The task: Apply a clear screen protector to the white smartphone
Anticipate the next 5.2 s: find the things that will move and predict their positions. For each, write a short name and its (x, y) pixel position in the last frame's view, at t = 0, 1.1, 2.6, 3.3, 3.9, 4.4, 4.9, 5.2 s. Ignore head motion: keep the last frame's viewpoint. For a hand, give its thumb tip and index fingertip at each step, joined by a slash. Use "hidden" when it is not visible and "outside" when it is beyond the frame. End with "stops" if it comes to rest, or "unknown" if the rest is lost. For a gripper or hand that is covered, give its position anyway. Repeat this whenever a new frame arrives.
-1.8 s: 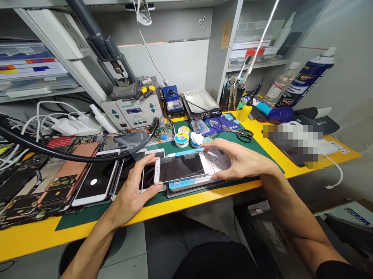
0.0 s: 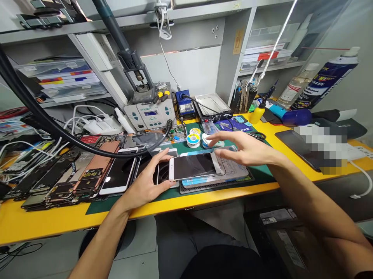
right hand: (216, 152)/(206, 142) (169, 141)/(172, 150) (175, 143)/(178, 149) (178, 143)/(182, 146) (178, 139)/(184, 148) (185, 142)/(189, 147) (187, 140)/(192, 147) (188, 140)/(192, 147)

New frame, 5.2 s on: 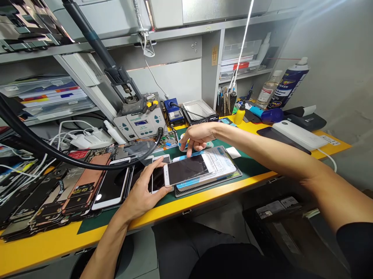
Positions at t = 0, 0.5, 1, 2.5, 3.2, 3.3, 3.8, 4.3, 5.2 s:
clear glass screen protector: (188, 170) (189, 170) (189, 170) (189, 169) (192, 167) (192, 167) (196, 165) (194, 165) (203, 99)
left hand: (169, 184)/(163, 157) (169, 184)/(163, 158) (170, 184)/(163, 158) (169, 184)/(163, 159) (171, 183)/(164, 157) (171, 183)/(165, 156) (173, 183)/(170, 154) (171, 182)/(164, 147) (146, 154)/(148, 149)
right hand: (179, 145)/(183, 151) (178, 145)/(184, 151) (181, 144)/(185, 151) (218, 180)/(201, 151) (217, 176)/(202, 150) (218, 175)/(204, 149) (220, 176)/(205, 150) (210, 171)/(200, 147) (219, 117)/(218, 110)

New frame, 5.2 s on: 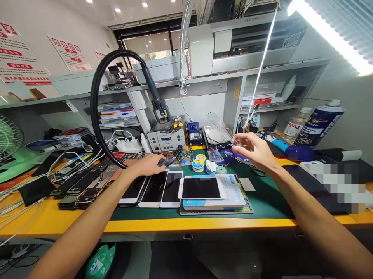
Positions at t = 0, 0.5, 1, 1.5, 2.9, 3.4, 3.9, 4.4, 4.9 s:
clear glass screen protector: (220, 129) (233, 124) (240, 120) (237, 124) (200, 149) (199, 151) stops
thin clear backing film: hidden hidden (165, 161) (169, 157) (189, 147) (190, 146) (191, 147) (192, 148) (193, 149)
left hand: (164, 166)/(166, 162) (160, 178)/(166, 160) (169, 166)/(160, 161) (176, 162)/(173, 159) (187, 152)/(193, 151) (187, 154)/(194, 151) (188, 155)/(195, 150) stops
right hand: (231, 147)/(233, 139) (241, 138)/(240, 137) (247, 132)/(243, 131) (244, 133)/(240, 132) (207, 169)/(211, 147) (208, 169)/(212, 148) stops

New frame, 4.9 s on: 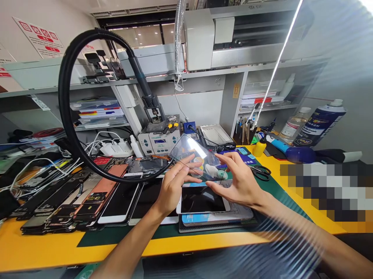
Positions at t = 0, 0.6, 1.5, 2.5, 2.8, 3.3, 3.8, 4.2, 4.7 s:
clear glass screen protector: (197, 159) (198, 160) (199, 161) (193, 157) (200, 166) (197, 166) (210, 164) (207, 159) (178, 151)
thin clear backing film: (194, 156) (195, 157) (198, 159) (193, 158) (201, 169) (198, 170) (210, 167) (207, 160) (178, 153)
left hand: (190, 165)/(195, 156) (189, 166)/(196, 156) (191, 167)/(196, 157) (190, 161)/(195, 164) (196, 165)/(197, 171) (202, 171)/(198, 177) (212, 187)/(206, 197) (210, 181)/(208, 188) (192, 167)/(192, 167)
right hand: (209, 181)/(213, 156) (210, 181)/(214, 156) (211, 181)/(214, 157) (217, 166)/(213, 162) (217, 161)/(213, 171) (197, 159)/(197, 164) (210, 145)/(206, 149) (207, 150)/(203, 153) (198, 178)/(203, 185)

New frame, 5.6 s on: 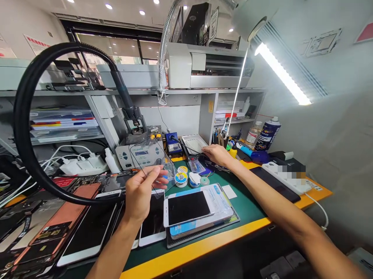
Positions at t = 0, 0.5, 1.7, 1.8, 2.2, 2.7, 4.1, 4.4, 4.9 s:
clear glass screen protector: (149, 157) (150, 158) (151, 190) (151, 191) (161, 180) (161, 181) (156, 169) (157, 169) (159, 172)
thin clear backing film: (150, 160) (151, 161) (151, 198) (151, 199) (159, 183) (159, 184) (162, 167) stops
clear glass screen protector: (196, 144) (201, 140) (203, 138) (203, 138) (203, 138) (199, 137) (185, 160) stops
left hand: (162, 168)/(162, 168) (163, 167)/(163, 168) (162, 180)/(156, 172) (163, 182)/(156, 173) (161, 185)/(155, 181) (161, 187)/(150, 188) (154, 163)/(156, 163) (156, 165)/(158, 164) (159, 172)/(163, 170)
right hand: (205, 153)/(202, 152) (209, 139)/(209, 140) (214, 142)/(217, 139) (215, 143)/(217, 139) (215, 141)/(217, 140) (214, 141)/(215, 137) (200, 159)/(196, 159) stops

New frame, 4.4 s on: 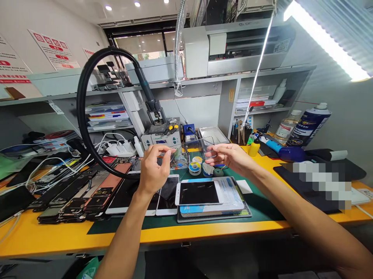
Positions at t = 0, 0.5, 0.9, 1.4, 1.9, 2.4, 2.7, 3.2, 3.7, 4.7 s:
clear glass screen protector: (170, 155) (171, 157) (170, 160) (157, 159) (156, 150) (155, 152) (158, 154) (157, 155) stops
thin clear backing film: (178, 155) (178, 157) (177, 158) (166, 163) (164, 188) stops
clear glass screen protector: (198, 150) (198, 149) (198, 148) (203, 137) (218, 133) (215, 136) (215, 136) (212, 136) stops
left hand: (169, 151)/(171, 151) (171, 158)/(174, 156) (170, 163)/(170, 162) (152, 159)/(143, 158) (157, 148)/(152, 148) (153, 151)/(150, 151) (154, 152)/(151, 152) stops
right hand: (212, 149)/(208, 149) (212, 149)/(208, 149) (212, 147)/(208, 148) (221, 137)/(220, 137) (233, 132)/(231, 130) (227, 138)/(224, 136) (222, 141)/(223, 137) (221, 147)/(217, 138) (216, 147)/(213, 146) (216, 148)/(211, 149)

